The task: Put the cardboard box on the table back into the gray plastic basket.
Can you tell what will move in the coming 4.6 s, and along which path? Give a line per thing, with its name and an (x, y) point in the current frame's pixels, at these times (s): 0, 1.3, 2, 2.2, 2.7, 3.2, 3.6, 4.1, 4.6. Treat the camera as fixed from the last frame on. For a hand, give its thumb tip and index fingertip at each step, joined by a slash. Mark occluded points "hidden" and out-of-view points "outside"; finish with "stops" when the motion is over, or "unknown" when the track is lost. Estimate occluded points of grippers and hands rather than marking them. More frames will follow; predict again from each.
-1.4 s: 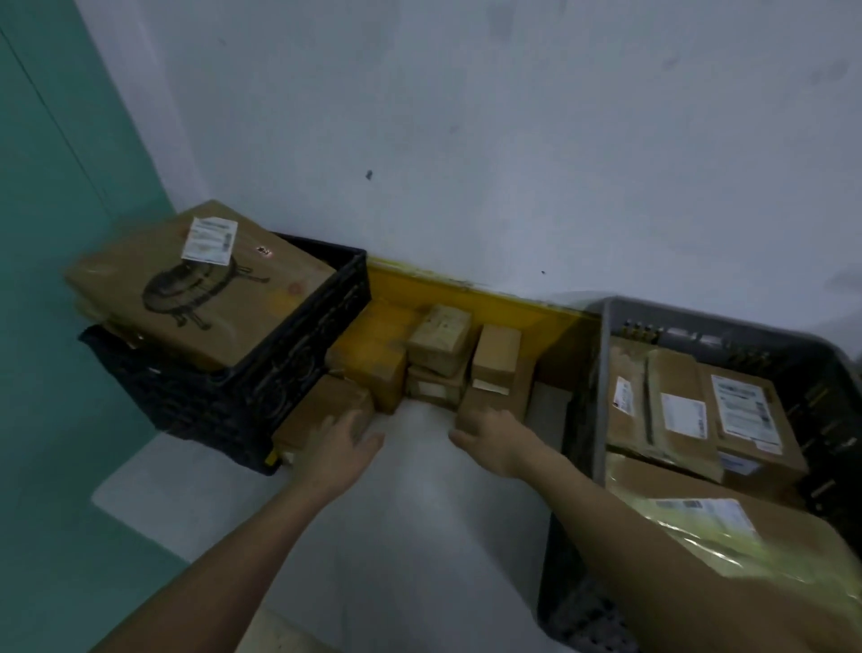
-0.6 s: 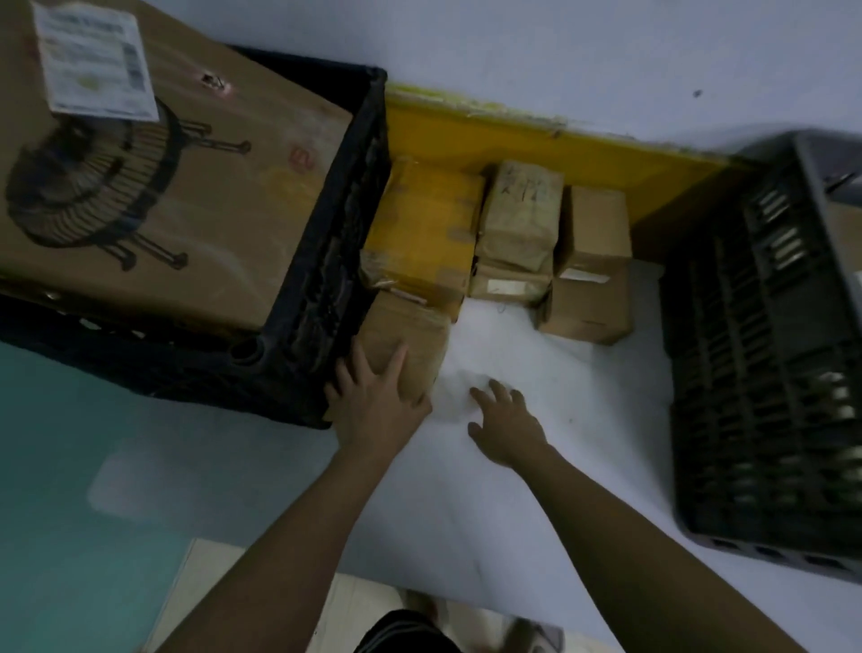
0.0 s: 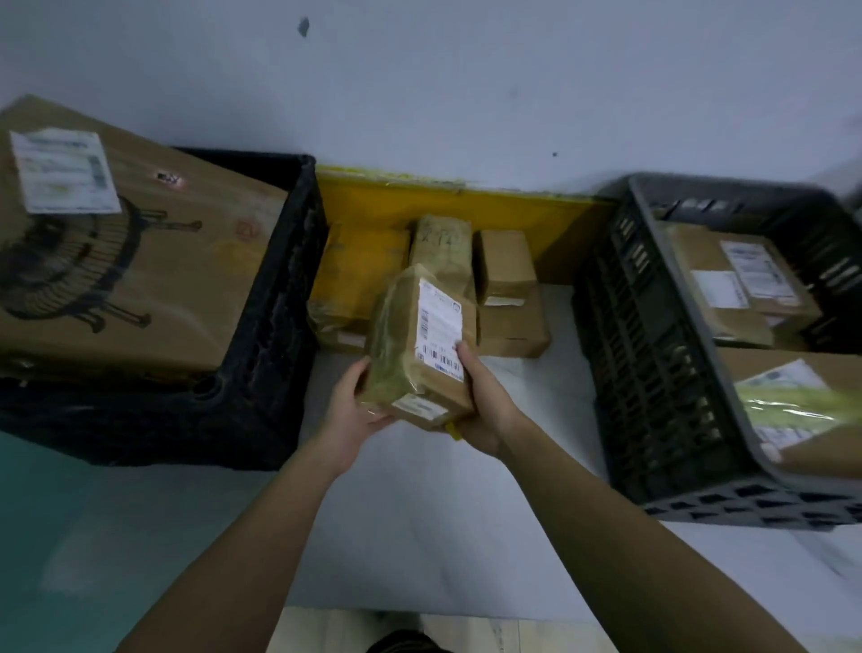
brown box with white label and yellow tape edge: (420, 347) (833, 226) (818, 236) (840, 227) (786, 239) (794, 238) (804, 240) stops
left hand: (371, 359)/(390, 358) outside/(762, 103) (825, 216)/(784, 197) (737, 250)/(689, 215) (681, 302)/(678, 235) (701, 290)/(675, 233) (670, 286)/(611, 261) (583, 367)/(527, 330) (468, 296)/(429, 275)
right hand: (458, 342)/(435, 352) outside/(828, 256) (836, 291)/outside (850, 273)/outside (804, 277)/(824, 236) (840, 262)/(836, 216) (794, 259)/(770, 250) (645, 325)/(627, 297) (517, 319)/(520, 322)

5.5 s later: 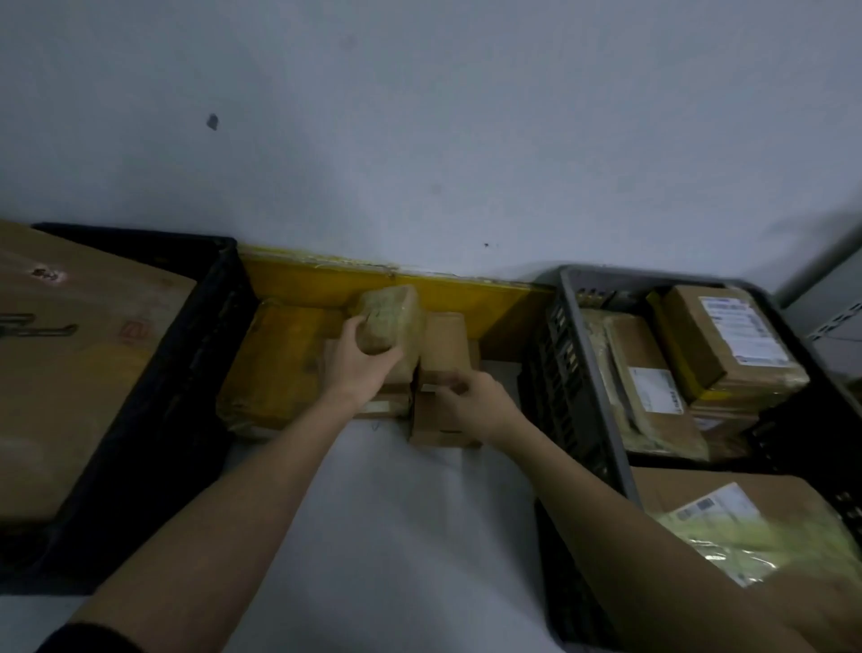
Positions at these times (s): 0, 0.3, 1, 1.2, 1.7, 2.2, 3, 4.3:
small tape-wrapped box with red stamp: (388, 330) (451, 313) (607, 323) (648, 346) (703, 362) (808, 441) (776, 425) (782, 440)
left hand: (399, 345)/(366, 315) (432, 332)/(411, 320) (614, 348)/(542, 274) (658, 372)/(595, 296) (734, 410)/(644, 345) (662, 477)/(640, 416) (648, 485)/(630, 425) (668, 446)/(624, 401)
right hand: (437, 385)/(434, 385) (466, 338)/(468, 321) (649, 365)/(678, 294) (687, 389)/(725, 317) (714, 436)/(754, 357) (854, 463)/(824, 390) (825, 471)/(783, 398) (758, 423)/(726, 393)

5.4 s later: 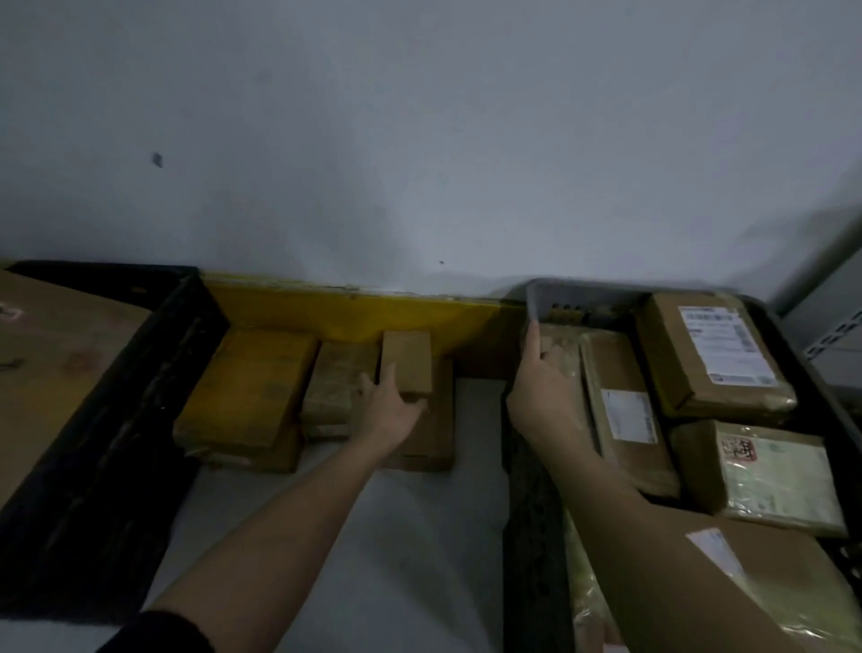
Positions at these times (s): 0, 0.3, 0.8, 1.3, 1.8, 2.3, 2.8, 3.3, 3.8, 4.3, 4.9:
small brown box marked 4-6: (407, 364) (407, 359) (445, 320) (492, 383) (694, 500) (762, 552) (662, 448) (795, 428) outside outside outside
left hand: (427, 398)/(391, 361) (443, 384)/(400, 348) (419, 326)/(441, 327) (454, 394)/(503, 384) (627, 504)/(591, 469) (658, 538)/(632, 513) (582, 472)/(553, 406) (571, 422)/(558, 365) (594, 468)/(560, 403) (595, 551)/(560, 475) (326, 542)/(287, 498)
right hand: (532, 383)/(549, 317) (532, 390)/(547, 319) (528, 392)/(542, 317) (542, 336)/(514, 343) (801, 533)/(778, 412) (763, 557)/(752, 475) (674, 444)/(679, 397) (831, 437)/(831, 388) outside outside (392, 548)/(407, 507)

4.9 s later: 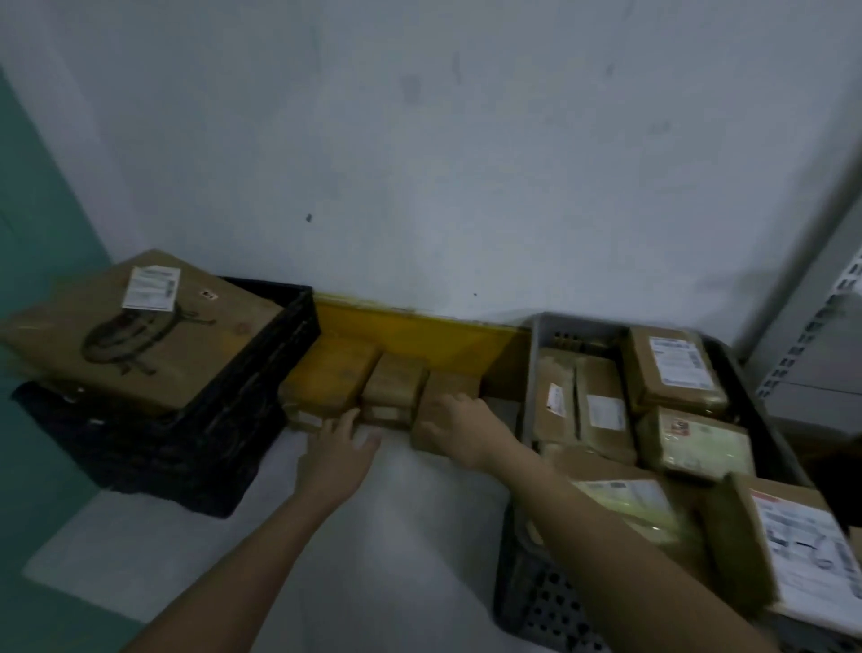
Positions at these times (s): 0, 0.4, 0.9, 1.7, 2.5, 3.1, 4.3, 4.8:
large yellow-taped box: (327, 381) (327, 381) (330, 376) (327, 434) (412, 341) (518, 288) (604, 330) (637, 340)
left hand: (380, 426)/(357, 408) (333, 389)/(306, 374) (356, 391)/(333, 360) (319, 427)/(290, 413) (370, 352)/(368, 337) (454, 277)/(445, 282) (557, 326)/(533, 297) (552, 483)/(518, 412)
right hand: (419, 422)/(431, 415) (361, 396)/(378, 404) (359, 416)/(375, 416) (365, 436)/(356, 429) (463, 339)/(470, 341) (605, 317)/(551, 325) (647, 353)/(677, 312) (710, 347)/(707, 356)

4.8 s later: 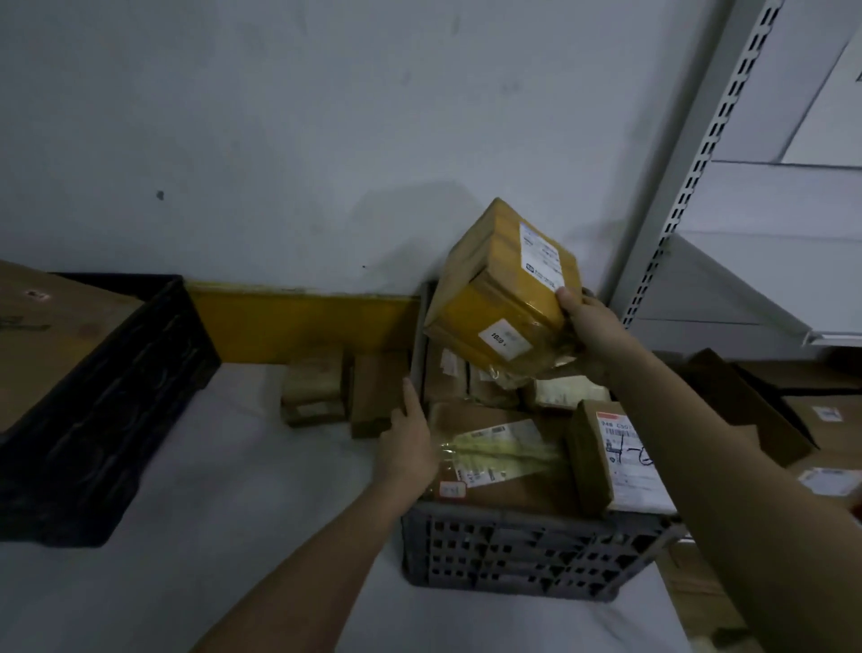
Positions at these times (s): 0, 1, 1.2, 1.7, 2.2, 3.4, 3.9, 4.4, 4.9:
large yellow-taped box: (505, 294) (472, 319) (472, 321) (475, 312) stops
worn tape-wrapped box with pale label: (314, 386) (314, 386) (314, 386) (314, 386) (323, 381) (274, 291) (304, 294) (367, 312) (515, 394)
left hand: (437, 439)/(400, 377) (423, 450)/(418, 379) (432, 444)/(412, 374) (318, 430)/(290, 409) (319, 379)/(304, 356) (209, 278)/(246, 280) (254, 291)/(244, 277) (348, 326)/(310, 315) (435, 430)/(405, 401)
right hand: (558, 292)/(561, 301) (494, 313)/(496, 305) (498, 317)/(500, 307) (360, 351)/(362, 346) (347, 402)/(359, 386) (293, 283)/(269, 306) (317, 296)/(344, 284) (421, 320)/(421, 298) (566, 365)/(555, 351)

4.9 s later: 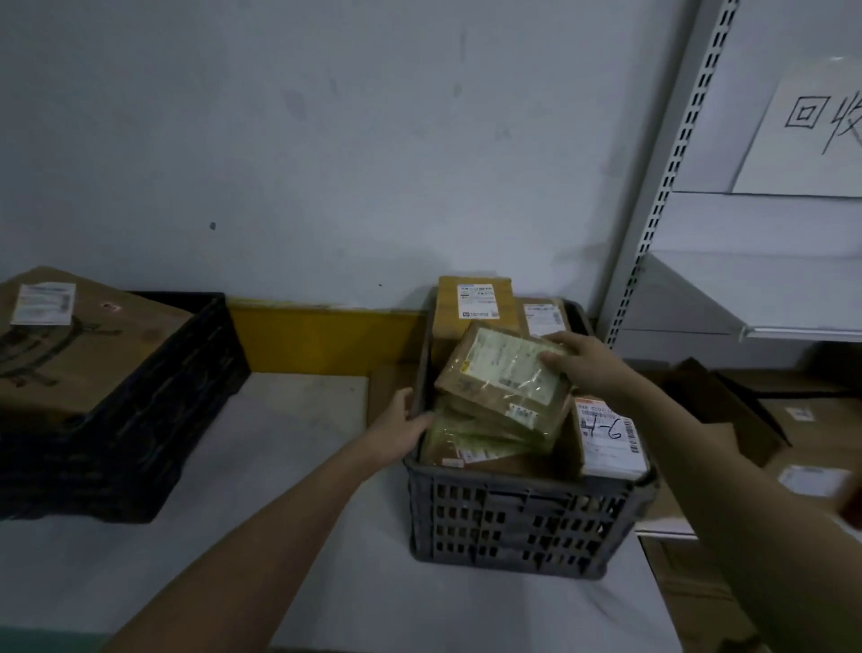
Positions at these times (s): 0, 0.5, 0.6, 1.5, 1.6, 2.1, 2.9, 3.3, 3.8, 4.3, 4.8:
worn tape-wrapped box with pale label: (505, 381) (491, 424) (493, 422) stops
flat brown box with red stickers: hidden hidden hidden (382, 380) (387, 381) (387, 381) (347, 318) (321, 287) (408, 248) (577, 283) (551, 326)
left hand: (438, 406)/(414, 388) (415, 434)/(403, 408) (409, 420)/(400, 412) (360, 398)/(348, 397) (368, 407)/(356, 407) (372, 400)/(365, 397) (309, 327)/(313, 320) (311, 301)/(314, 298) (396, 256)/(371, 232) (506, 394)/(495, 369) (506, 395)/(492, 374)
right hand: (544, 352)/(536, 343) (515, 395)/(506, 392) (512, 390)/(504, 388) (388, 380)/(401, 378) (390, 390)/(405, 384) (398, 396)/(412, 390) (357, 321)/(366, 319) (344, 275)/(347, 273) (452, 280)/(456, 276) (610, 309)/(621, 306) (577, 347)/(583, 354)

